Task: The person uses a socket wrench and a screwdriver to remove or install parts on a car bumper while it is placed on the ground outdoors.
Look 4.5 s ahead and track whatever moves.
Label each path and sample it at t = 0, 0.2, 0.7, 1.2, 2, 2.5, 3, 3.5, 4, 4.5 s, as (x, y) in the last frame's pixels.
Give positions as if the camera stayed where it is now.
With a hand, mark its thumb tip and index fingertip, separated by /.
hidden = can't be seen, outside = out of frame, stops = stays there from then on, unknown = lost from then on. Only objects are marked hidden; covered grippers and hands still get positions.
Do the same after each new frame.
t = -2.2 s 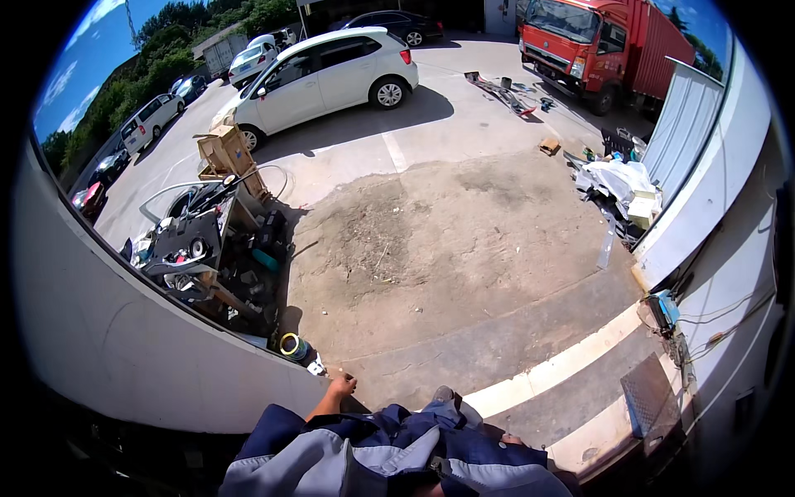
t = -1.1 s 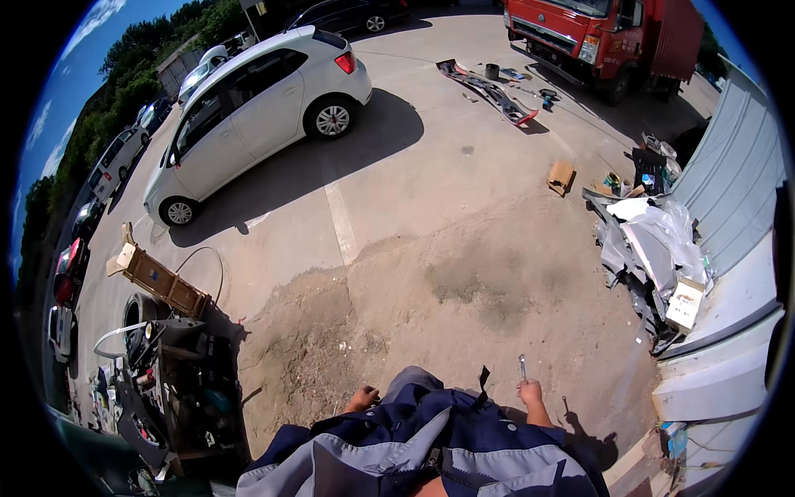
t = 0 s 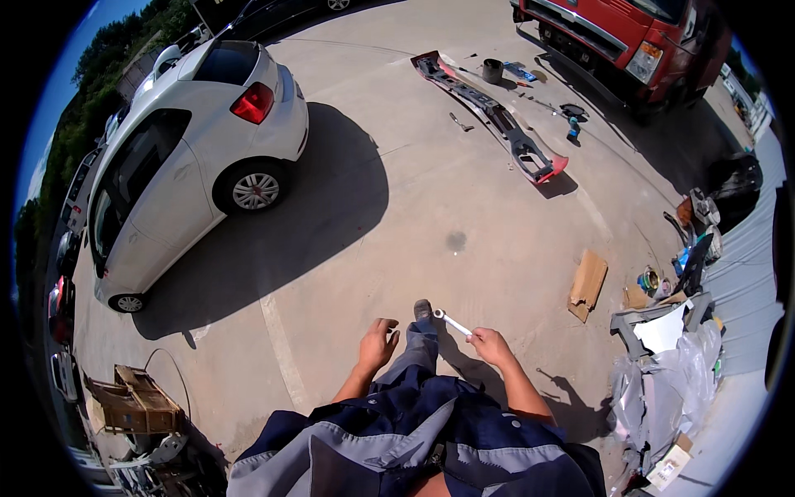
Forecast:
silver combination wrench: (456, 324) (455, 254) (439, 117) (448, 92) (500, 112) (499, 104) (499, 106) (497, 112) stops
ratchet socket wrench with orange-black handle: (461, 123) (461, 123) (461, 123) (461, 123) (461, 123) (451, 129) (458, 121) (468, 120) (478, 128) (483, 130)
left hand: (399, 335)/(395, 324) (448, 250)/(448, 237) (436, 119)/(434, 125) (451, 93)/(451, 98) (476, 120)/(478, 124) (457, 140)/(455, 135) (463, 124)/(460, 121) (470, 117)/(464, 120) (476, 120)/(477, 123) (478, 121)/(480, 123)
right hand: (470, 338)/(473, 342) (464, 255)/(467, 261) (510, 137)/(508, 143) (493, 100)/(492, 104) (506, 111)/(506, 113) (502, 104)/(502, 105) (500, 106)/(500, 107) (501, 112)/(500, 112) stops

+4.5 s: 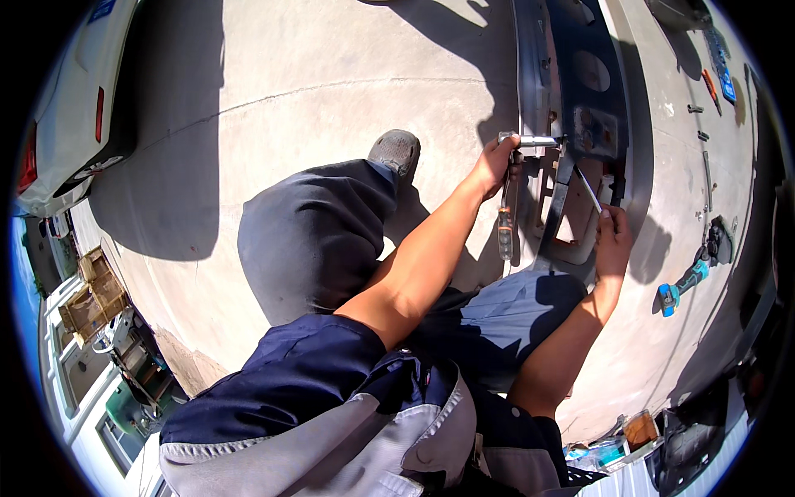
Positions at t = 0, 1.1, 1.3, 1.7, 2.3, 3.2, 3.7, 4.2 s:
silver combination wrench: (589, 190) (593, 197) (590, 195) (593, 199) (603, 203) (578, 198) stops
ratchet socket wrench with orange-black handle: (507, 180) (507, 168) (513, 160) (518, 187) (529, 172) (507, 176) (520, 175) (516, 187)
left hand: (516, 137)/(519, 147) (524, 136)/(521, 142) (530, 132)/(524, 139) (535, 137)/(533, 151) (560, 150)/(544, 143) (528, 137)/(520, 146) (533, 152)/(519, 151) (529, 142)/(517, 151)
right hand: (606, 211)/(600, 210) (603, 221)/(600, 206) (601, 221)/(598, 207) (600, 224)/(599, 211) (602, 216)/(598, 223) (578, 216)/(580, 223) stops

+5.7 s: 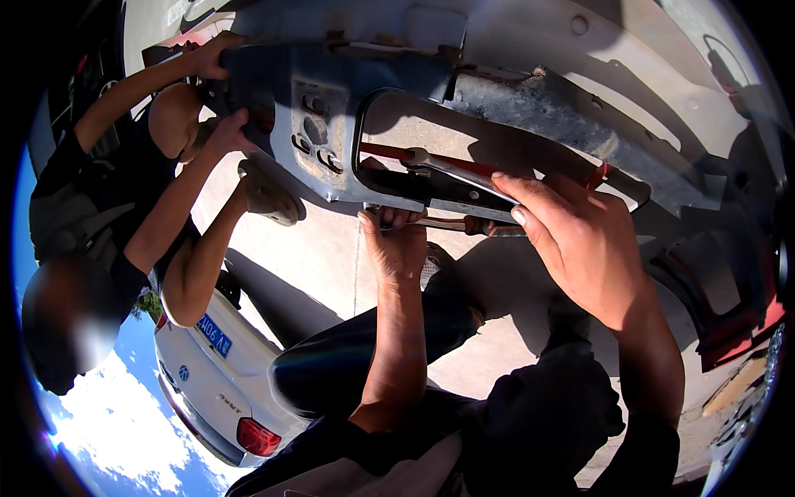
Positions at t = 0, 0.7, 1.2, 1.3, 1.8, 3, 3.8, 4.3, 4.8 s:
silver combination wrench: (470, 176) (477, 168) (426, 186) (419, 191) (423, 185) (442, 106) hidden hidden hidden
ratchet socket wrench with orange-black handle: (445, 224) (432, 224) (429, 223) (422, 223) (433, 222) stops
right hand: (533, 211)/(510, 177) (540, 208)/(521, 172) (502, 231)/(474, 192) (501, 236)/(474, 201) (492, 217)/(461, 183) (474, 137)/(459, 123) (405, 157)/(367, 149) (424, 167)/(383, 156) (439, 166)/(443, 159)

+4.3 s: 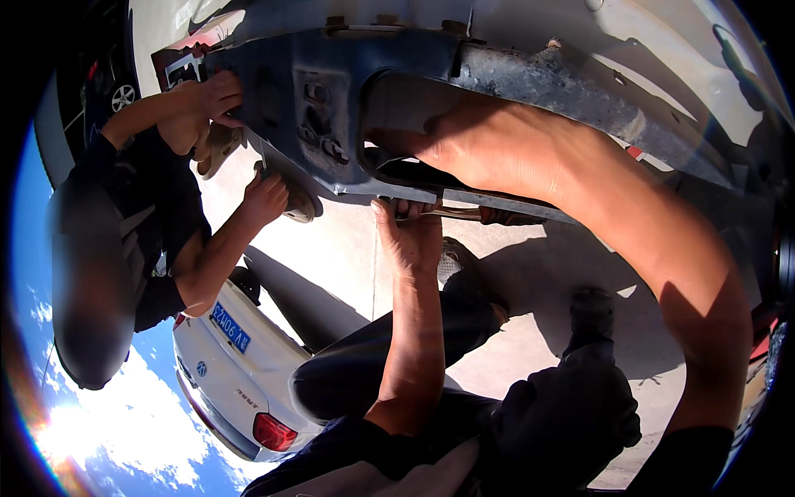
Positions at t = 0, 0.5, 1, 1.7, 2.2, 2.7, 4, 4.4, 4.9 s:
silver combination wrench: hidden hidden hidden hidden (416, 147) (418, 154) (421, 158) (437, 155) hidden
left hand: (366, 206)/(393, 204) (367, 207)/(389, 201) (372, 205)/(392, 192) (370, 207)/(393, 192) (368, 206)/(391, 200) (370, 206)/(392, 199) (373, 206)/(394, 196) (371, 205)/(392, 195) (381, 186)/(402, 189)
right hand: (436, 155)/(393, 144) (452, 153)/(456, 147) unknown

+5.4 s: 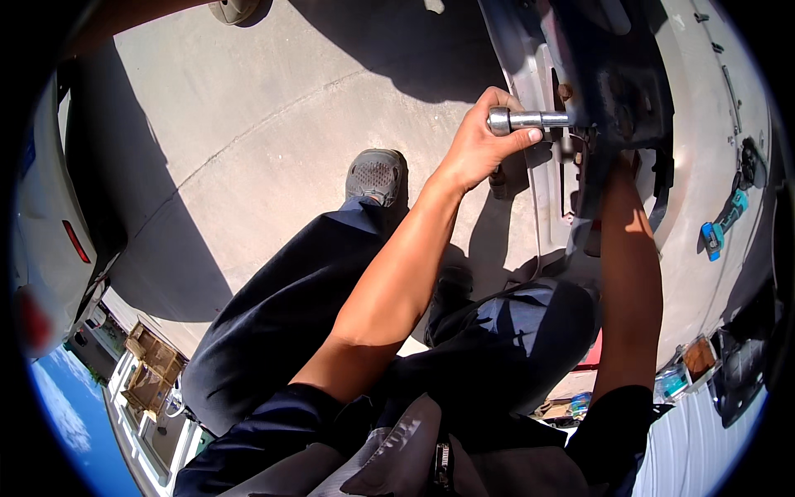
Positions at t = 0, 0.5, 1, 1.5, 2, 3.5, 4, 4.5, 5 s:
ratchet socket wrench with orange-black handle: (501, 137) (509, 135) (503, 139) (435, 203) (437, 187) stops
left hand: (539, 137)/(519, 118) (548, 131)/(528, 114) (539, 126)/(523, 123) (519, 142)/(504, 125) (570, 128)/(567, 116) (571, 124)/(565, 120) (573, 125)/(568, 121) (569, 125)/(563, 120) (572, 125)/(570, 123)
right hand: (581, 113)/(584, 100) (581, 97)/(581, 83) (575, 94)/(576, 79) (575, 145)/(576, 124) (579, 148)/(576, 133) (576, 139)/(572, 127) (582, 135)/(579, 121) (581, 142)/(581, 127) (584, 121)/(586, 105)

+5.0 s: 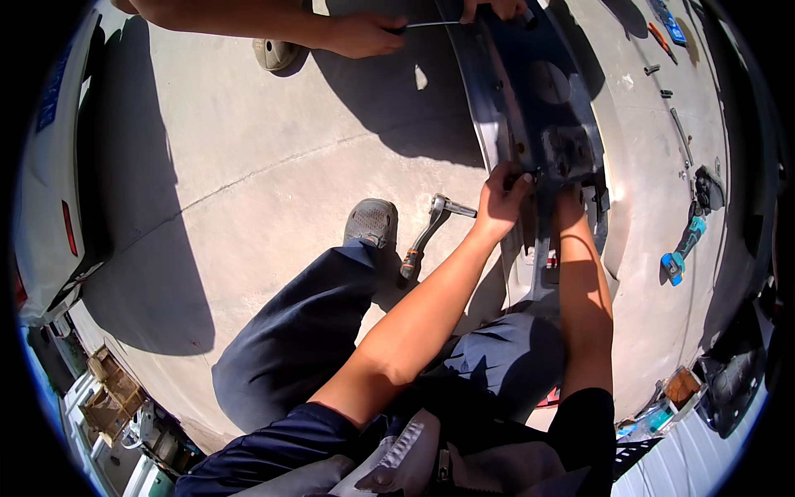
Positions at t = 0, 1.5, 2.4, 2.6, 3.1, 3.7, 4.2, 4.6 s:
left hand: (524, 176)/(524, 176) (506, 172)/(504, 163) stops
right hand: (538, 176)/(539, 164) (534, 191)/(528, 172) (532, 190)/(526, 172) (532, 191)/(527, 174) (526, 189)/(522, 172) (532, 187)/(527, 171) (533, 174)/(529, 169) (526, 176)/(524, 164)

